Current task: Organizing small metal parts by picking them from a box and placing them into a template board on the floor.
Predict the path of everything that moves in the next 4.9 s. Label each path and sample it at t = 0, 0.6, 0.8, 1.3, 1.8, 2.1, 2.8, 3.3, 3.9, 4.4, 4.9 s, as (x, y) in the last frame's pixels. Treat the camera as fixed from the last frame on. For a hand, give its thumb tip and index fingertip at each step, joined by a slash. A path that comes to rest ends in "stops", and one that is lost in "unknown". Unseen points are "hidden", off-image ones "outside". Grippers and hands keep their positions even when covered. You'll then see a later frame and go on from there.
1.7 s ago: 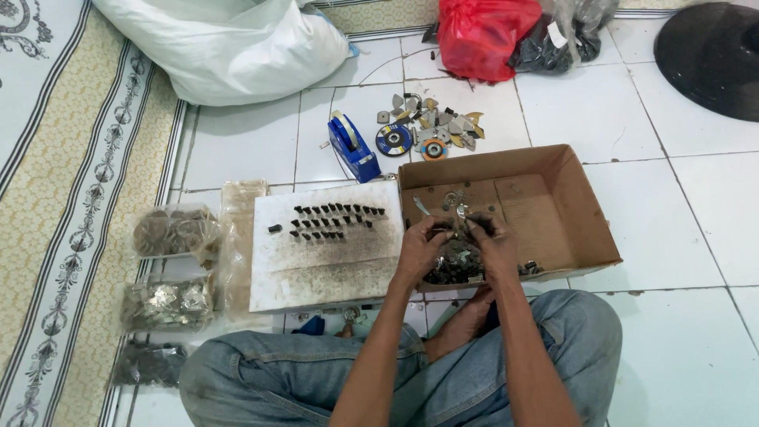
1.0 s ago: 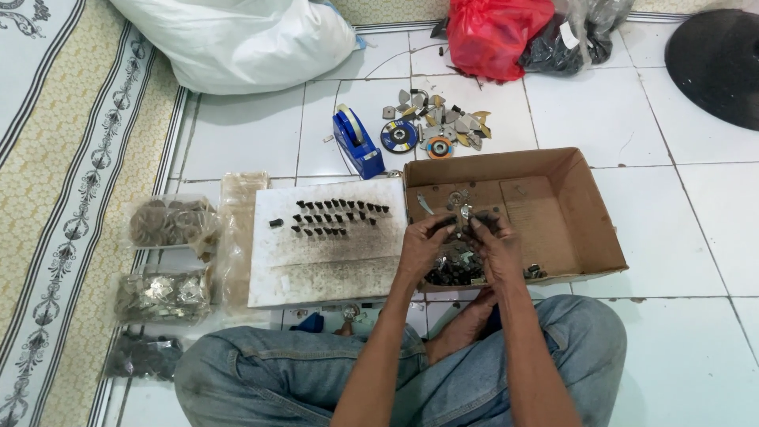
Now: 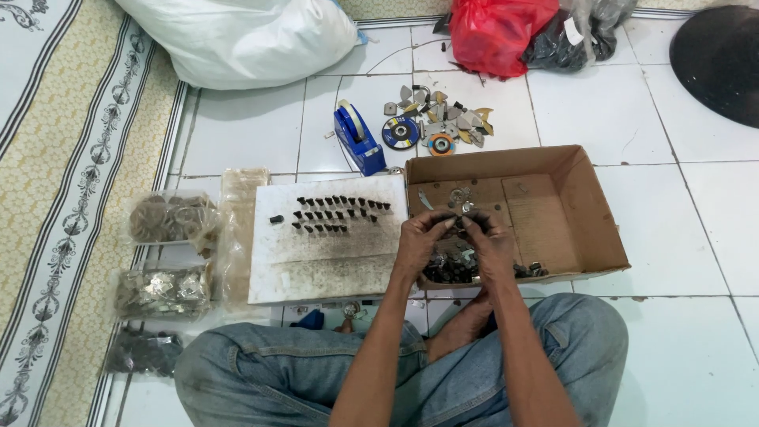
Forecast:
small black metal part: (459, 221) (456, 221) (457, 223) (465, 220) (407, 241) (369, 238) (357, 223) stops
left hand: (452, 222)/(451, 213) (451, 222)/(449, 217) (451, 224)/(449, 219) (460, 224)/(457, 215) (395, 248)/(396, 242) (353, 261)/(348, 241) (348, 256)/(339, 232) (397, 250)/(396, 238) (444, 255)/(447, 228) (459, 234)/(449, 228) (456, 245)/(455, 232)
right hand: (465, 219)/(467, 213) (465, 221)/(463, 218) (467, 222)/(463, 219) (470, 226)/(466, 218) (399, 251)/(395, 244) (363, 239)/(358, 233) (356, 231)/(349, 215) (455, 232)/(456, 223) (452, 258)/(462, 251) (464, 225)/(465, 221) (490, 241)/(488, 231)

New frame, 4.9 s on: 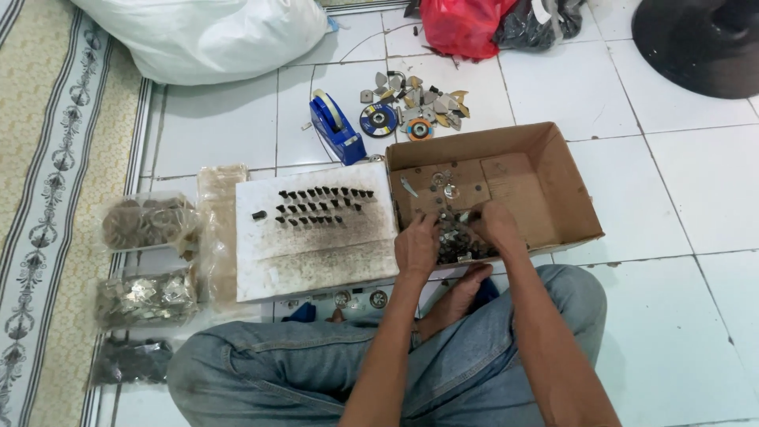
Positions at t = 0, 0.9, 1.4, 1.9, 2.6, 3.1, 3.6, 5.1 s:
small black metal part: hidden hidden hidden hidden (449, 203) (445, 204) (447, 217) (440, 215)
left hand: (439, 230)/(438, 216) (435, 237)/(437, 216) (440, 240)/(440, 213) (454, 217)/(444, 201) (447, 209)/(451, 201) (444, 209)/(446, 203) (445, 216)/(445, 209) (434, 220)/(432, 212)
right hand: (473, 223)/(470, 213) (461, 227)/(460, 218) (464, 205)/(465, 198) (471, 201)/(470, 188) (464, 202)/(465, 195) (453, 205)/(455, 198) (457, 214)/(453, 212) (446, 214)/(448, 214)

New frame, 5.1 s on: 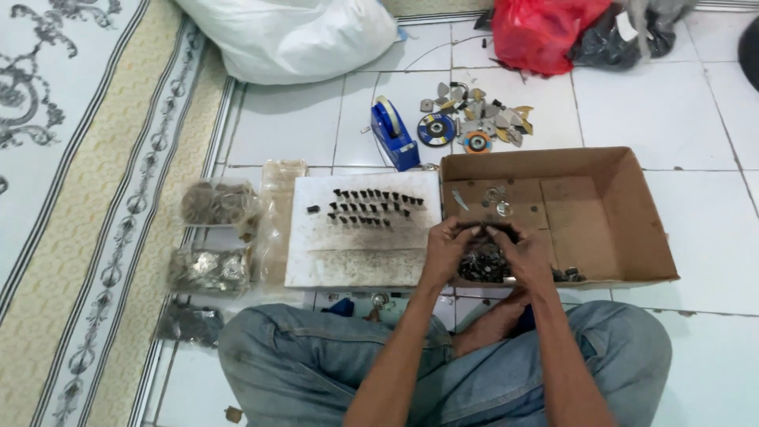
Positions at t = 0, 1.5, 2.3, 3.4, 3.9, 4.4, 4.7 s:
small black metal part: (484, 228) (393, 216) stops
left hand: (478, 232)/(477, 224) (391, 251)/(383, 228) (472, 251)/(474, 250) (469, 250)/(470, 260) (474, 239)/(471, 249) (472, 255)/(474, 265) (477, 242)/(478, 252)
right hand: (491, 227)/(493, 228) (398, 224)/(391, 213) (484, 241)/(493, 247) (497, 250)/(501, 231) (506, 239)/(506, 230) (508, 239)/(509, 228) (519, 228)/(518, 221)

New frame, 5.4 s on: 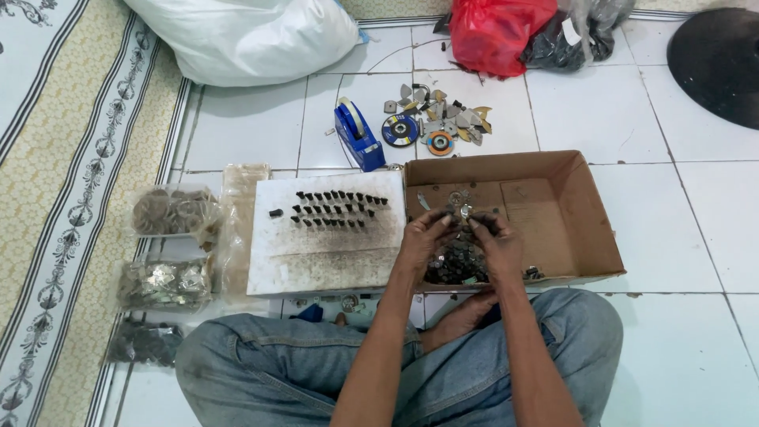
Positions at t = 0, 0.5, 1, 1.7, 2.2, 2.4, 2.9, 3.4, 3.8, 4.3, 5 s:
small black metal part: (451, 218) (456, 219) (459, 219) (438, 225) (365, 220) stops
left hand: (450, 219)/(449, 213) (449, 218)/(449, 214) (453, 218)/(452, 216) (435, 228)/(432, 221) (363, 251)/(354, 225) (361, 250)/(351, 223) (360, 251)/(351, 224) (433, 236)/(429, 220) (421, 227)/(432, 219) (444, 246)/(447, 242) (445, 244)/(445, 224)
right hand: (474, 223)/(476, 217) (469, 219)/(473, 214) (469, 219)/(467, 217) (440, 233)/(438, 225) (367, 222)/(365, 213) (366, 222)/(363, 212) (369, 222)/(359, 210) (459, 235)/(464, 227) (455, 248)/(462, 238) (459, 232)/(461, 227) (478, 246)/(480, 236)

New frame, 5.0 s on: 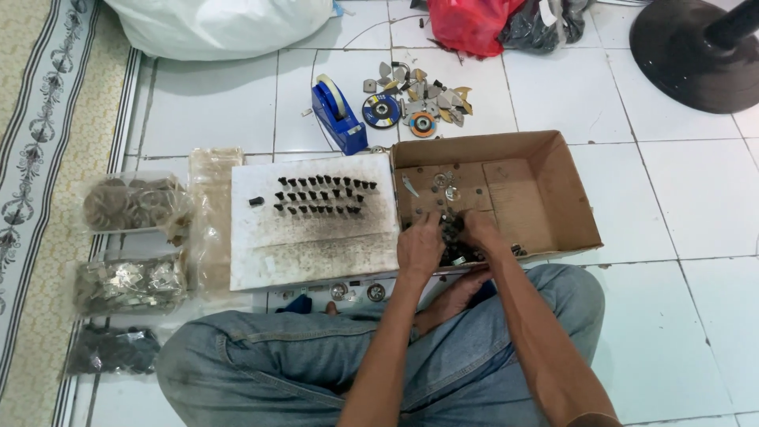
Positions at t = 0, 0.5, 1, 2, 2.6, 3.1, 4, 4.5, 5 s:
left hand: (437, 232)/(438, 213) (439, 241)/(438, 217) (438, 244)/(436, 221) (442, 247)/(439, 225) (440, 246)/(438, 225) (435, 240)/(439, 219) (447, 217)/(446, 207) stops
right hand: (463, 232)/(463, 222) (449, 240)/(461, 229) (462, 215)/(458, 199) (456, 227)/(458, 215) (460, 217)/(463, 214) (458, 222)/(463, 215) (461, 212)/(467, 196) (460, 213)/(463, 204) (460, 212)/(460, 206)

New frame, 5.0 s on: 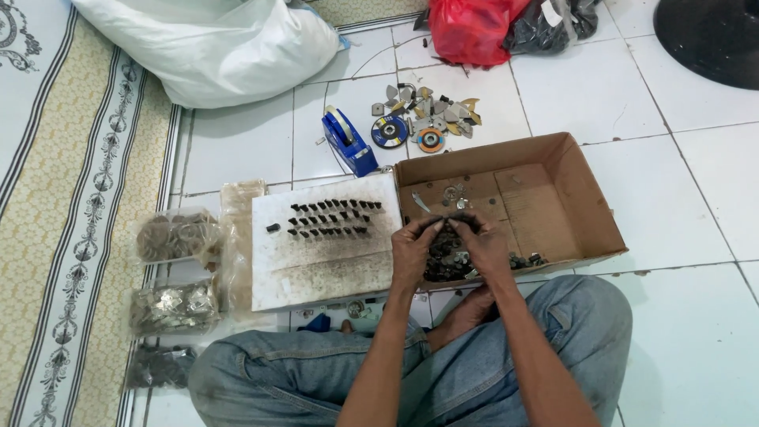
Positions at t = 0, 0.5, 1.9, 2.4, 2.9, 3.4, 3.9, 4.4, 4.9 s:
small black metal part: (447, 219) (445, 227) (366, 224) (362, 230) stops
left hand: (440, 225)/(439, 218) (441, 229)/(438, 223) (368, 250)/(356, 228) (410, 231)/(407, 219) (431, 254)/(433, 236) (434, 254)/(434, 265) (438, 247)/(438, 247) (434, 250)/(433, 235) (438, 247)/(439, 234)
right hand: (454, 221)/(454, 215) (448, 224)/(452, 229) (371, 224)/(365, 212) (459, 220)/(464, 219) (462, 232)/(464, 223) (460, 255)/(453, 236) (461, 247)/(461, 235) (451, 246)/(454, 247) (449, 236)/(450, 228)

